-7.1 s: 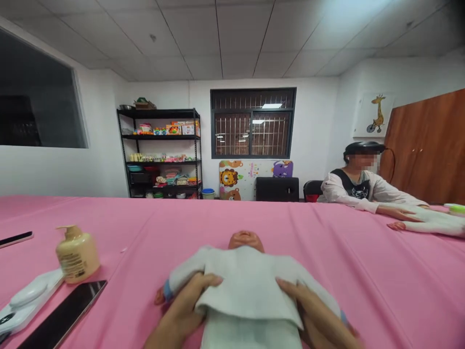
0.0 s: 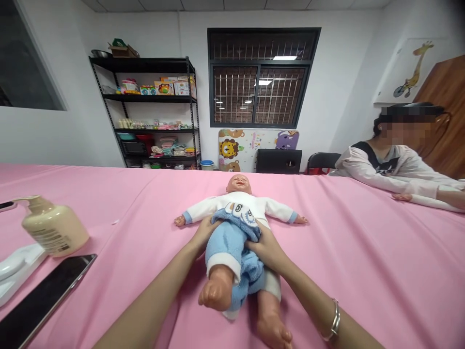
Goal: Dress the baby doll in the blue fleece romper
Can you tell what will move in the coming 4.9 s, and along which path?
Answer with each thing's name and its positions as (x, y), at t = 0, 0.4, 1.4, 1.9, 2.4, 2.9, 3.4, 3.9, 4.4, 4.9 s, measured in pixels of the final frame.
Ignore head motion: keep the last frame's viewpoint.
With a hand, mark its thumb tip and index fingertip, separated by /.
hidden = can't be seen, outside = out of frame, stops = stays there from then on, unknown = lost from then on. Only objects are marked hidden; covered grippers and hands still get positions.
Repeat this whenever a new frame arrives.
baby doll in white top: (238, 218) (239, 216) (241, 211) (241, 216) (243, 216) (245, 215) (247, 214) (245, 209) (244, 212) (245, 213)
blue fleece romper: (234, 250) (234, 251) (248, 244) (246, 279) (244, 277) (258, 284) (245, 274) (238, 257) (242, 254) (243, 258)
left hand: (226, 219)/(228, 218) (218, 220)/(212, 220) (227, 228)/(220, 237) (251, 291)/(252, 246) (240, 263)/(247, 261) (253, 270)/(261, 280) (247, 227)/(240, 230) (243, 208)/(239, 216) (252, 225)/(247, 224) (251, 223)/(248, 221)
right hand: (246, 242)/(240, 222) (244, 238)/(244, 231) (277, 206)/(267, 201) (256, 231)/(264, 215) unknown

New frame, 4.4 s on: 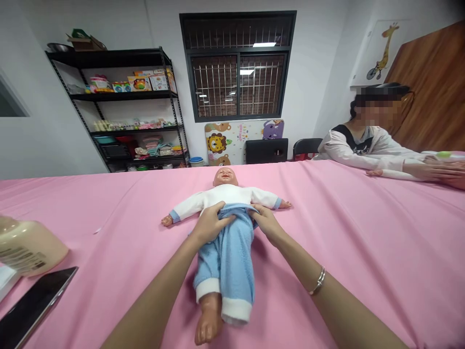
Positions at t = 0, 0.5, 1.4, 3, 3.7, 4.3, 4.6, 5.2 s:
baby doll in white top: (227, 206) (227, 207) (227, 207) (230, 205) (226, 216) stops
blue fleece romper: (227, 247) (228, 250) (236, 242) (233, 231) (230, 247) stops
left hand: (234, 217)/(230, 217) (234, 215)/(232, 214) (204, 214)/(208, 217) (204, 217)/(205, 223) (202, 211)/(207, 206) (190, 208)/(190, 205) (188, 209)/(194, 207) (206, 216)/(192, 205)
right hand: (244, 210)/(241, 212) (242, 223)/(242, 220) (253, 218)/(256, 212) unknown

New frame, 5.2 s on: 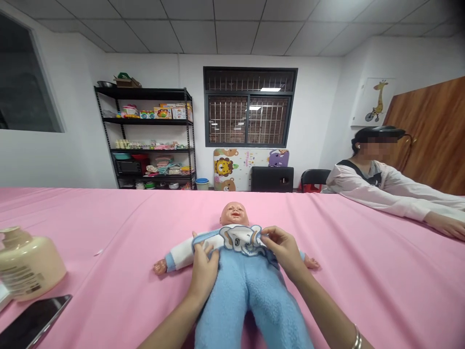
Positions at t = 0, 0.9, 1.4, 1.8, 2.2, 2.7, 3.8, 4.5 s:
blue fleece romper: (246, 289) (247, 290) (247, 291) (246, 292) (244, 293) (235, 291) (249, 290) (237, 286)
right hand: (260, 237)/(261, 234) (173, 273)/(171, 264) (202, 222)/(197, 208) (211, 230)/(206, 230) (200, 226)/(197, 216) (219, 216)/(221, 210) (275, 244)/(266, 245) (263, 244)/(253, 242)

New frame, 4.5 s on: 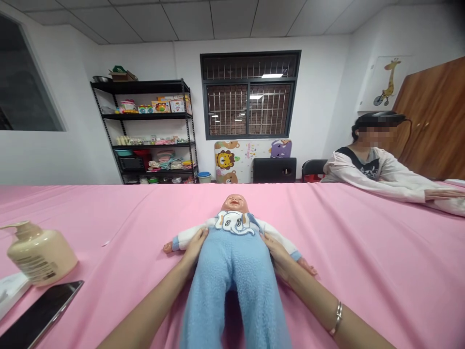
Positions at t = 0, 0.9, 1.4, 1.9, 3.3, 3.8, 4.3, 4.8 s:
baby doll in white top: (234, 233) (235, 241) (231, 237) (231, 240) (231, 242) (229, 238) (236, 239) (236, 242)
blue fleece romper: (234, 271) (235, 278) (241, 277) (244, 285) (244, 289) (241, 284) (242, 283) (238, 283)
left hand: (209, 228)/(213, 229) (221, 227)/(223, 227) (254, 229)/(257, 216) (257, 228)/(258, 220) (260, 237)/(260, 230) (262, 239)/(257, 227) (242, 198)/(243, 195) (222, 225)/(223, 233)
right hand: (258, 232)/(250, 231) (270, 235)/(269, 238) (280, 248)/(276, 225) (290, 229)/(296, 213) (268, 230)/(266, 239) (253, 211)/(256, 217) (260, 236)/(257, 221) (270, 222)/(264, 225)

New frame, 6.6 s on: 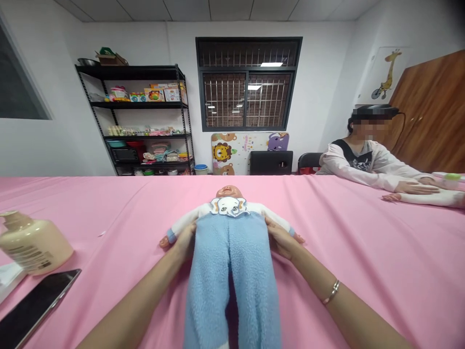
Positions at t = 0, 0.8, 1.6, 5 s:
blue fleece romper: (231, 257) (236, 259) (238, 261) (211, 257)

